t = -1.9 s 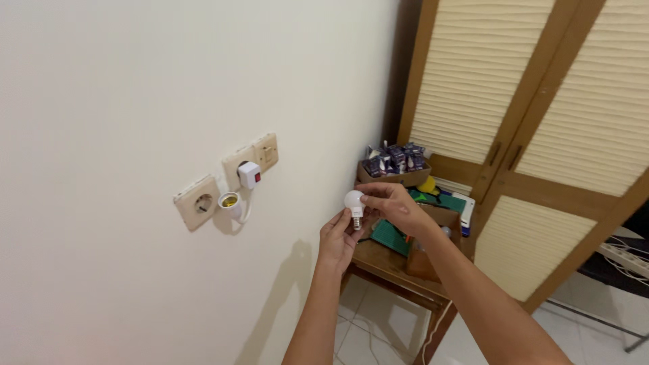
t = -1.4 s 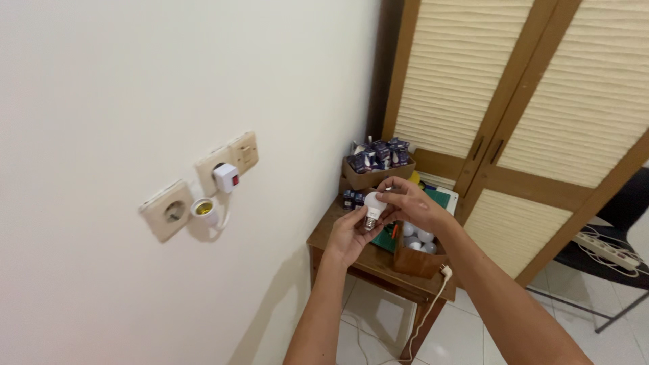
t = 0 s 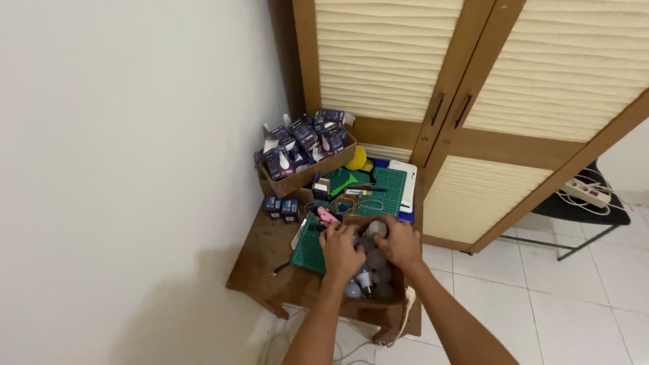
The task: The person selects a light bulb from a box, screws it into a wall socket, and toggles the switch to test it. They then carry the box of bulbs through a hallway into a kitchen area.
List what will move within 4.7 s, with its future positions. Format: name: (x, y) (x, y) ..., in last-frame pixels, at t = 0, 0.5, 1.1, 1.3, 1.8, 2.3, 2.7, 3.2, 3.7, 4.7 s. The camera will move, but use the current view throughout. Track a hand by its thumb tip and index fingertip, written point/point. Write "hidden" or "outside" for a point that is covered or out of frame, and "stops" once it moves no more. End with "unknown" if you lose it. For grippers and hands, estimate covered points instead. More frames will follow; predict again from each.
white LED light bulb: (376, 230) (369, 242) (365, 254) (363, 260) hidden hidden hidden hidden hidden hidden
left hand: (358, 247)/(357, 229) (357, 263)/(355, 234) (354, 280)/(351, 253) (353, 281)/(348, 270) (343, 269)/(348, 257) (341, 265)/(347, 255) (344, 260)/(350, 250) (345, 260)/(351, 249) (348, 265)/(354, 246) (365, 275)/(374, 263)
right hand: (377, 238)/(380, 221) (368, 254)/(376, 232) (365, 266)/(369, 244) (364, 273)/(365, 256) (367, 267)/(357, 250) (364, 271)/(358, 254) (365, 271)/(359, 257) (365, 279)/(359, 252) (378, 248)/(372, 237) (373, 303)/(375, 283)

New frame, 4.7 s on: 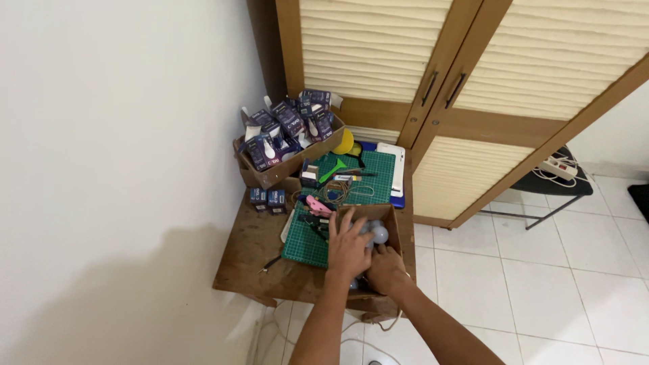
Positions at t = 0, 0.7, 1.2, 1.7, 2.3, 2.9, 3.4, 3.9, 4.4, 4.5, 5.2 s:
left hand: (364, 249)/(373, 237) (365, 252)/(364, 232) (370, 249)/(364, 234) (370, 246)/(357, 235) (369, 242)/(357, 236) (372, 245)/(357, 233) (371, 242)/(358, 237) (372, 242)/(357, 236) (368, 241)/(357, 224) (369, 240)/(359, 226) (368, 240)/(359, 231)
right hand: (370, 275)/(371, 256) (365, 268)/(364, 257) (367, 273)/(368, 256) (366, 275)/(367, 259) (359, 277)/(360, 261) (357, 275)/(355, 258) (353, 278)/(345, 263) (354, 281)/(347, 273) (352, 276)/(351, 258) (352, 271)/(353, 260) (352, 273)/(347, 259)

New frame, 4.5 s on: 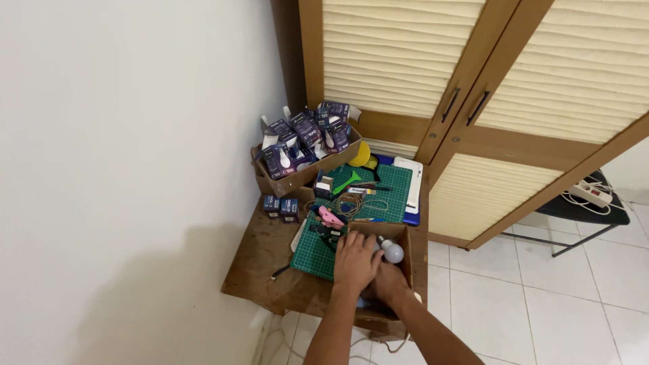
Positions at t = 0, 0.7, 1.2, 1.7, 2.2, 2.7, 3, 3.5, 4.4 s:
white LED light bulb: (391, 250) (391, 250) (391, 250) (391, 250) (378, 245) (377, 230) stops
left hand: (382, 252)/(372, 237) (381, 252)/(372, 242) (382, 251)/(368, 240) (374, 240)/(368, 235) (362, 244)/(359, 232) (366, 239)/(356, 235) (362, 243)/(355, 233) (361, 241)/(353, 225) (369, 240)/(355, 239)
right hand: (363, 282)/(364, 271) (363, 284)/(358, 269) (365, 282)/(369, 267) (373, 285)/(365, 271) (373, 254)/(374, 234) (378, 225)/(371, 216) (378, 222)/(371, 215) (370, 219)/(368, 214) (371, 217)/(367, 209)

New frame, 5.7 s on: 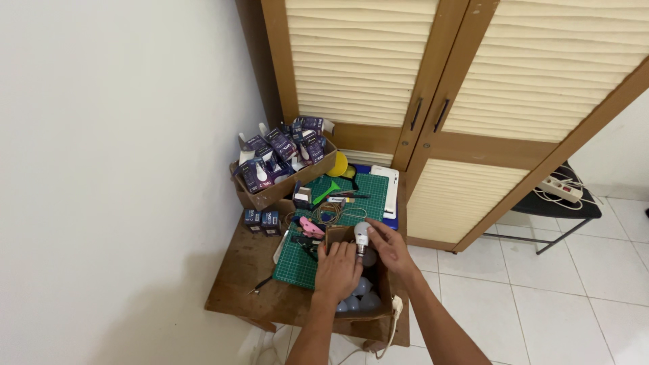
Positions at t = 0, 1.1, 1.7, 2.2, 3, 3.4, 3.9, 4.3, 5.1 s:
white LED light bulb: (362, 236) (361, 235) (336, 205) (265, 208) outside outside outside outside outside
left hand: (359, 261)/(354, 250) (358, 257)/(350, 246) (325, 221)/(321, 212) (251, 234)/(255, 224) (4, 342)/(24, 322) outside outside outside outside
right hand: (370, 229)/(365, 221) (368, 230)/(365, 224) (347, 204)/(342, 191) (273, 202)/(267, 186) outside outside outside outside outside

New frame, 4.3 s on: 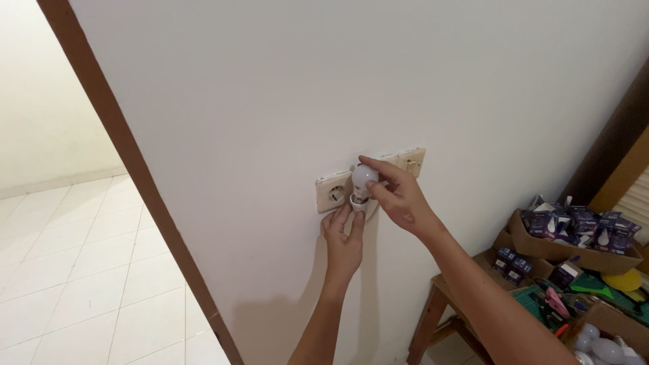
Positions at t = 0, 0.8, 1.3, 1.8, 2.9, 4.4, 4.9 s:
right hand: (370, 183)/(361, 159) (361, 188)/(351, 169) (357, 191)/(352, 169) (362, 189)/(354, 168) (360, 189)/(354, 173) (357, 189)/(353, 169) (363, 185)/(360, 166)

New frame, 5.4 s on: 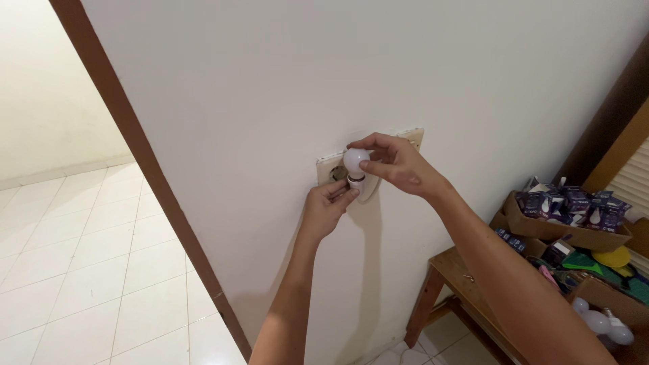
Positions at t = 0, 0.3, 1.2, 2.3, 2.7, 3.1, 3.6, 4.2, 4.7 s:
left hand: (356, 190)/(357, 184) (354, 190)/(354, 180) (354, 190)/(355, 181) (353, 191)/(351, 176) stops

